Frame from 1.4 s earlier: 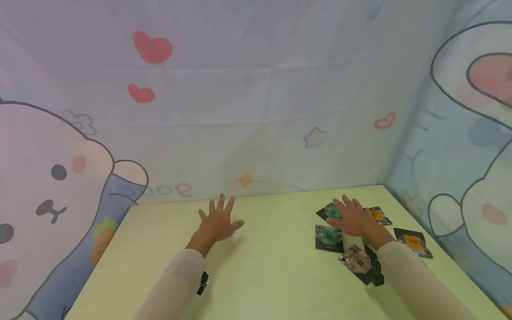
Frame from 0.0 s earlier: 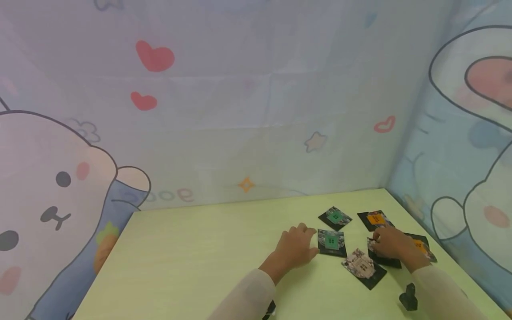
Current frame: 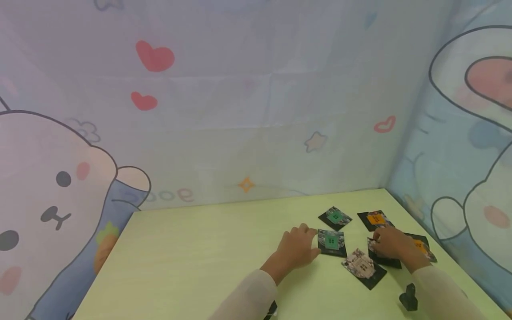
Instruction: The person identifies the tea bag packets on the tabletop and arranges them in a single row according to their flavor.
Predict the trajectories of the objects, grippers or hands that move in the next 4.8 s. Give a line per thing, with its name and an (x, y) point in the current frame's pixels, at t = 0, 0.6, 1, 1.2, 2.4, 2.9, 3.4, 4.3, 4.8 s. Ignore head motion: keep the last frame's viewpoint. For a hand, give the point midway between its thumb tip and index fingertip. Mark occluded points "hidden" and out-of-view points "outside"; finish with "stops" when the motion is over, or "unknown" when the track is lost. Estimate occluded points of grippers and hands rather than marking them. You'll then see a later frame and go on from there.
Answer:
pink and black tea packet: (364, 268) (364, 268) (367, 270) (367, 270) (366, 273) (364, 277) (353, 281) (327, 280) (312, 279)
left hand: (312, 236) (341, 248) (356, 257) (359, 257) (360, 261) (356, 266) (349, 271) (327, 271) (312, 270)

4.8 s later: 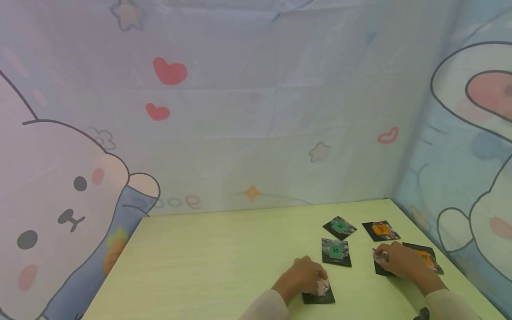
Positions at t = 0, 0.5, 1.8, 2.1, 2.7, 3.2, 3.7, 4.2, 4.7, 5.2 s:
pink and black tea packet: (317, 287) (302, 282) (243, 267) (229, 264) (207, 261) (194, 261) (188, 261) stops
left hand: (316, 279) (301, 273) (247, 258) (233, 255) (213, 252) (202, 252) (196, 250) stops

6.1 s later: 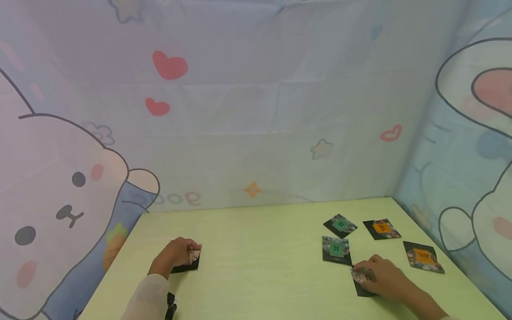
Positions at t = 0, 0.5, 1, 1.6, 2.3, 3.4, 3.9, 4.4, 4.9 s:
pink and black tea packet: (369, 282) (357, 282) (341, 282) (319, 278) (300, 272) (260, 262) (243, 260) (231, 259) (221, 258)
right hand: (348, 270) (338, 272) (324, 272) (304, 267) (287, 262) (250, 252) (235, 251) (222, 249) (213, 248)

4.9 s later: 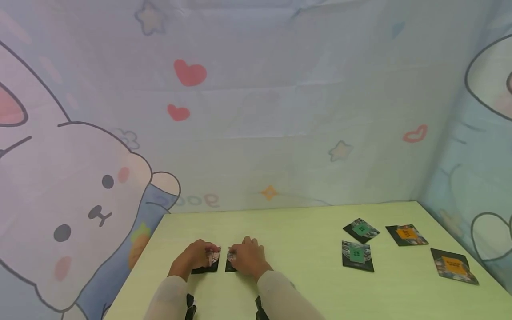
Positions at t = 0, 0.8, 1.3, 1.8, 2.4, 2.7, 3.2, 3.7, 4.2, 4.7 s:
green and black tea packet: (357, 256) (357, 256) (357, 256) (357, 256) (357, 256) (357, 256) (357, 256) (357, 256) (357, 256) (346, 255)
right hand: (230, 249) (237, 243) (266, 242) (302, 240) (330, 241) (338, 243) (340, 247) (340, 247) (339, 247) (329, 247)

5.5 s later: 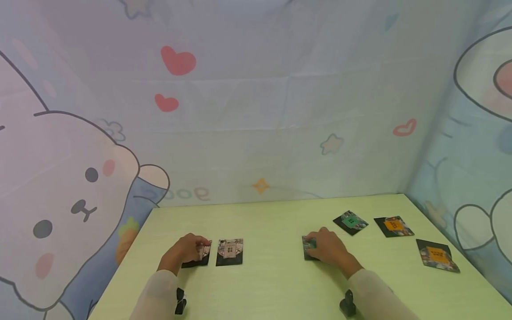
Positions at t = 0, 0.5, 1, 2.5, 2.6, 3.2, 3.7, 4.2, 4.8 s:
green and black tea packet: (317, 248) (305, 249) (291, 250) (263, 251) stops
right hand: (302, 240) (291, 241) (278, 242) (252, 243) (251, 243) (250, 241) (260, 234) (287, 224) (330, 209)

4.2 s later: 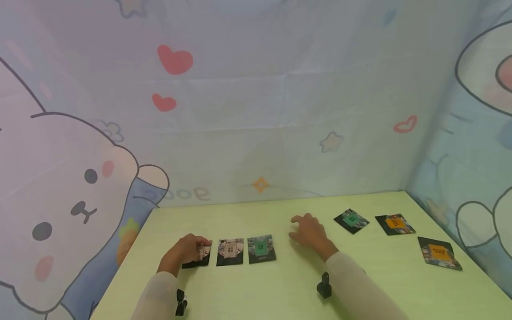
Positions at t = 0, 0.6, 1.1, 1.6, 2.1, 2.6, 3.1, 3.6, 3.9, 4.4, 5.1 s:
green and black tea packet: (351, 220) (351, 221) (351, 221) (351, 221) (352, 221) (352, 222) (347, 226) (340, 230) (336, 232) (327, 235) (313, 239)
right hand: (288, 223) (331, 207) (341, 212) (341, 215) (339, 214) (339, 217) (332, 220) (326, 224) (321, 227) (313, 230) (300, 235)

